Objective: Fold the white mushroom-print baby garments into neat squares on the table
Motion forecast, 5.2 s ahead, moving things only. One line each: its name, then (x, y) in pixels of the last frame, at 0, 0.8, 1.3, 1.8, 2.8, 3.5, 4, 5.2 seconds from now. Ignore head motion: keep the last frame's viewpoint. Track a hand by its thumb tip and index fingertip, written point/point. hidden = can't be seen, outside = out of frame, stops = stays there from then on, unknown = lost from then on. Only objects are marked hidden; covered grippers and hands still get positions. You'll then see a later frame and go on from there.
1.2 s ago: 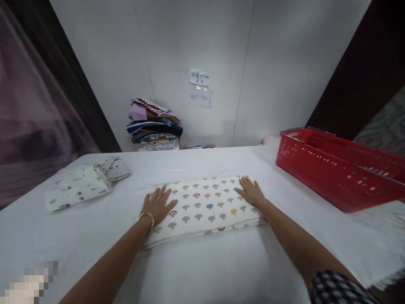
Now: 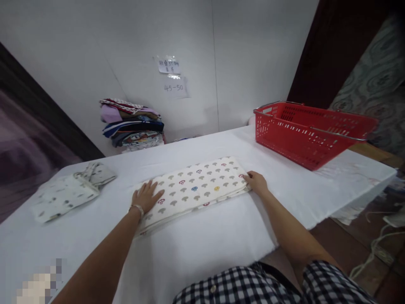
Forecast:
left hand: (161, 190)/(157, 182) (171, 218)/(173, 211) (167, 215)/(171, 215) (165, 213)/(169, 212) (170, 217)/(172, 216) (164, 217)/(166, 215) (165, 216)/(167, 216) (152, 231)/(157, 229)
right hand: (244, 176)/(246, 176) (194, 210)/(191, 207) (191, 209)/(190, 207) (192, 205)/(188, 202) (198, 204)/(194, 209) (197, 207)/(195, 204) (197, 201)/(196, 203) (200, 212)/(198, 212)

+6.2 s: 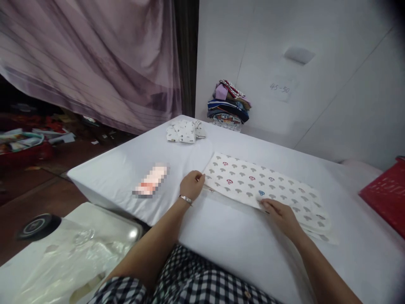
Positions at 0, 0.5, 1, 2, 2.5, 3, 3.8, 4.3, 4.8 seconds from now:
white mushroom-print baby garment: (263, 190) (260, 187) (254, 184) (255, 179) (262, 185) (258, 181) (260, 180) (262, 182) (262, 183)
left hand: (203, 175)/(202, 179) (212, 164)/(210, 163) (213, 163)/(210, 162) (213, 170)/(210, 169) (207, 174)/(208, 176) (206, 176)/(209, 177) (217, 176)/(217, 175) (221, 179)/(227, 174) (245, 190)/(250, 189)
right hand: (267, 205)/(262, 202) (244, 178)/(242, 170) (220, 166)/(220, 158) (235, 182)/(231, 176) (285, 221)/(282, 207) (306, 227)/(305, 211) (323, 232)/(318, 215) (322, 230)/(312, 217) (292, 216)/(286, 208)

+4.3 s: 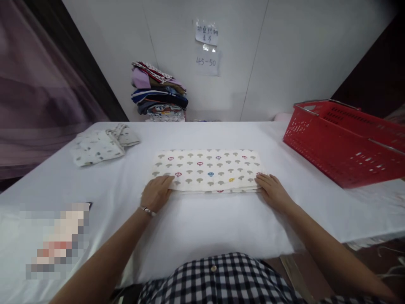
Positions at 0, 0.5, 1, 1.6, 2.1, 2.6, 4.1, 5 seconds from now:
left hand: (164, 189)/(171, 179) (195, 186)/(199, 182) (200, 179)/(199, 181) (201, 190)/(203, 188) (200, 191)/(201, 193) (200, 193)/(202, 193) (148, 199)/(154, 197) (145, 200)/(152, 199)
right hand: (261, 187)/(253, 180) (238, 189)/(233, 184) (233, 185)/(228, 184) (233, 188)/(226, 186) (229, 189)/(225, 188) (230, 192)/(226, 192) (211, 199)/(205, 194) (180, 173)/(173, 164)

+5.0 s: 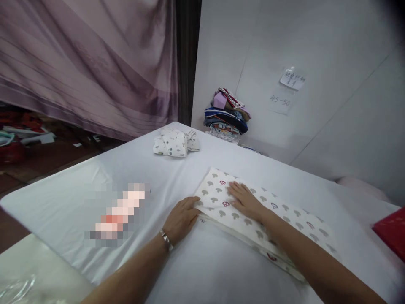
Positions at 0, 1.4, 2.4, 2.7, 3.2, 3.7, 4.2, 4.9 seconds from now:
left hand: (195, 214)/(199, 216) (197, 212)/(203, 211) (241, 230)/(239, 228) (241, 228)/(241, 225) (238, 232)/(238, 233) (238, 232)/(238, 235) (238, 233)/(239, 235) (217, 212)/(217, 212)
right hand: (233, 201)/(227, 187) (241, 223)/(234, 207) (269, 247)/(261, 233) (271, 239)/(265, 240) (268, 227)/(258, 218) (250, 205)/(247, 191) (237, 196)/(234, 183) (258, 240)/(251, 229)

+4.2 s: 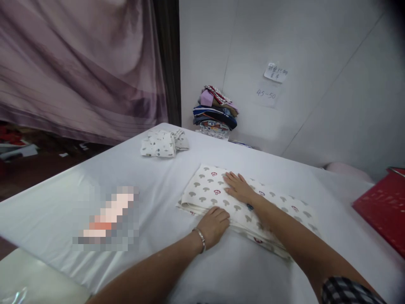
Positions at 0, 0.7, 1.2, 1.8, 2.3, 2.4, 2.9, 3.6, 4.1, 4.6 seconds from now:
left hand: (227, 224)/(228, 226) (206, 207)/(206, 206) (197, 201)/(199, 203) (193, 207)/(197, 205) (192, 202)/(194, 201) (192, 202)/(194, 202) (192, 203)/(194, 202) (190, 206)/(197, 200) (222, 227)/(226, 212) (220, 224)/(225, 212)
right hand: (226, 189)/(223, 178) (245, 228)/(239, 219) (255, 231)/(249, 232) (253, 233)/(248, 232) (249, 233)/(246, 227) (248, 232)/(245, 225) (243, 224)/(237, 219) (249, 239)/(238, 228) (290, 264)/(279, 246) (308, 270)/(297, 253)

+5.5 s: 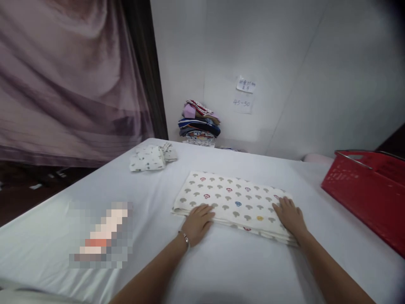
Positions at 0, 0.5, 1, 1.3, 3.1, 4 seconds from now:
left hand: (212, 222)/(216, 216) (201, 191)/(196, 183) (177, 191)/(178, 191) (179, 200)/(175, 207) (173, 210)/(173, 210) (195, 217)/(198, 203)

